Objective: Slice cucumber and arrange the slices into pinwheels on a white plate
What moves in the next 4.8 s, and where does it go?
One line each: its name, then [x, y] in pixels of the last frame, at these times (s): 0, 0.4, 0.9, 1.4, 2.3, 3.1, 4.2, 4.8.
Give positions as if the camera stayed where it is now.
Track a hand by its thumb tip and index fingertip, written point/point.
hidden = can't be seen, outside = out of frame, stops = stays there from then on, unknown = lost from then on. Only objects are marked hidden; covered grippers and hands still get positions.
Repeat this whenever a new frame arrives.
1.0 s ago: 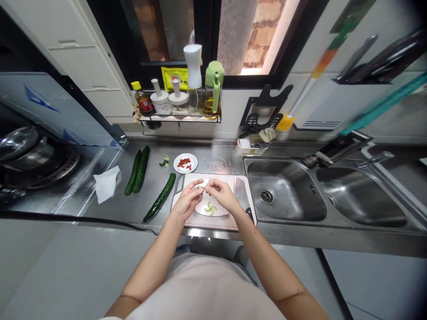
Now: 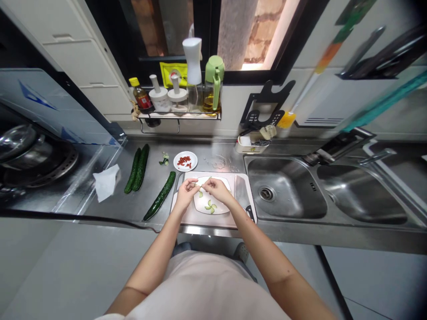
left hand: [200, 186]/[197, 180] [197, 190]/[197, 187] [197, 191]/[198, 190] [197, 191]/[197, 190] [198, 190]/[198, 188] [198, 190]/[197, 188] [198, 190]/[197, 187] [188, 187]/[188, 186]
right hand: [202, 185]/[205, 188] [201, 189]/[203, 191] [202, 190]/[204, 191] [202, 190]/[204, 191] [204, 190]/[204, 189] [204, 190]/[204, 190] [203, 195]/[204, 195] [218, 196]/[218, 200]

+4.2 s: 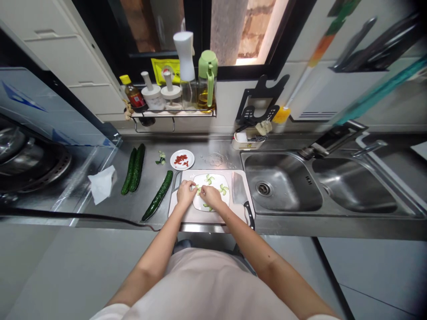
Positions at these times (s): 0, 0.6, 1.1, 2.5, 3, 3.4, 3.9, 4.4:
small red chili piece: hidden hidden hidden [183, 160] [190, 161] [205, 166] [207, 171] [212, 177]
left hand: [196, 188]/[195, 185] [186, 185]/[185, 184] [178, 173]/[178, 171] [184, 160]/[183, 160] [191, 161]/[190, 160] [203, 168]/[204, 163] [207, 174]/[209, 166] [202, 176]/[202, 172]
right hand: [202, 193]/[202, 193] [216, 194]/[217, 198] [218, 196]/[220, 200] [220, 195]/[221, 200] [217, 183]/[217, 187] [209, 169]/[208, 169] [210, 174]/[209, 175] [213, 177]/[213, 179]

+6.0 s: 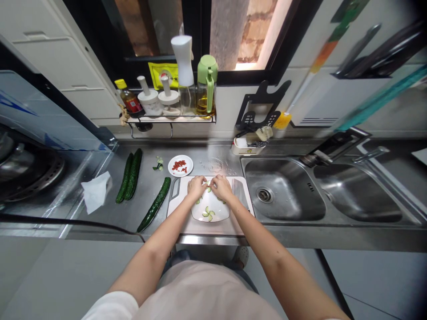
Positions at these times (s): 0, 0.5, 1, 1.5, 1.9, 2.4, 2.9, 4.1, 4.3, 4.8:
small red chili piece: hidden hidden hidden hidden hidden hidden [184, 166] [211, 179] [213, 179] [222, 185]
left hand: [207, 184]/[206, 182] [203, 183]/[203, 181] [187, 179]/[187, 178] [177, 171]/[177, 169] [177, 171]/[179, 169] [178, 169]/[179, 170] [186, 163]/[186, 164] [211, 183]/[211, 177] [212, 185]/[212, 178] [213, 186]/[211, 183]
right hand: [211, 185]/[212, 185] [211, 186]/[211, 188] [218, 201]/[217, 203] [220, 205]/[219, 208] [221, 207]/[220, 210] [221, 206]/[220, 210] [221, 206]/[220, 210] [212, 184]/[211, 184] [214, 185]/[213, 187] [225, 185]/[224, 187]

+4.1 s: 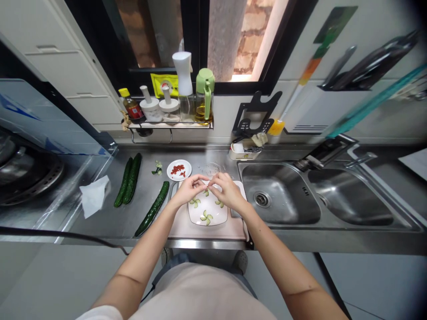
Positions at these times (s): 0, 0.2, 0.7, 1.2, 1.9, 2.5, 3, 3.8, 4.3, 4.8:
small red chili piece: [209, 182] [210, 182] [220, 189] [220, 200] stops
left hand: [208, 186]/[209, 181] [209, 188]/[210, 182] [210, 190]/[209, 186] [216, 199]/[217, 198] [218, 200]/[218, 198] [218, 200]/[218, 198] [218, 200]/[218, 198] [211, 190]/[212, 188] [179, 175]/[181, 173] [180, 173]/[182, 171]
right hand: [209, 187]/[208, 187] [212, 188]/[210, 190] [222, 189]/[221, 191] [223, 200]/[223, 200] [222, 200]/[223, 201] [223, 199]/[223, 198] [223, 200]/[223, 199] [224, 196]/[224, 198] [222, 202]/[222, 204] [223, 208]/[223, 210]

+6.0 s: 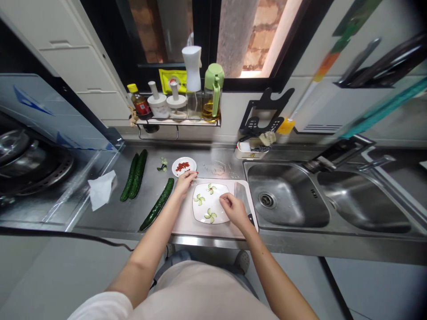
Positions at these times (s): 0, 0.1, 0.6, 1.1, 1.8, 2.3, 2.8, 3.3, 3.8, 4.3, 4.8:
small red chili piece: [197, 174] [201, 177] [211, 189] [214, 197] [211, 215] stops
left hand: [197, 172]/[198, 173] [200, 176]/[201, 177] [209, 191]/[211, 189] [208, 196]/[210, 192] [205, 212]/[205, 211] [207, 213]/[206, 213] [208, 214]/[207, 214] [208, 213]/[207, 213] [208, 213]/[208, 213] [208, 212]/[208, 212] [199, 199]/[199, 199]
right hand: [222, 200]/[221, 202] [220, 196]/[219, 197] [214, 189]/[213, 192] [216, 196]/[215, 199] [213, 214]/[214, 217] [212, 213]/[213, 218] [212, 214]/[213, 217] [214, 213]/[213, 214] [213, 213]/[213, 214] [215, 212]/[214, 214] [222, 206]/[221, 208]

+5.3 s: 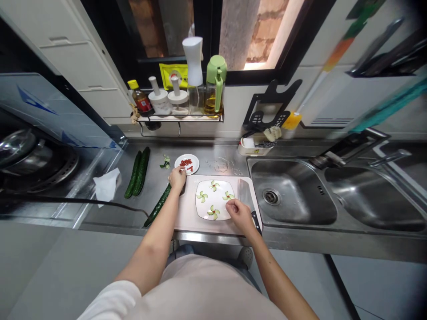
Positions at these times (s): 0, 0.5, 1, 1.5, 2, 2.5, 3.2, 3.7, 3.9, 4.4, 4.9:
small red chili piece: hidden hidden [188, 167] [196, 170] [206, 181] [206, 186] [203, 193] stops
left hand: [184, 170]/[185, 168] [187, 168]/[188, 167] [188, 168]/[188, 167] [199, 170]/[196, 171] [206, 182]/[202, 181] [206, 187]/[203, 185] [196, 191]/[195, 190] [197, 194]/[197, 192] stops
right hand: [228, 205]/[227, 207] [230, 207]/[229, 210] [229, 207]/[228, 209] [225, 200]/[224, 202] [213, 183]/[212, 185] [209, 186]/[208, 187] [206, 193]/[205, 195] stops

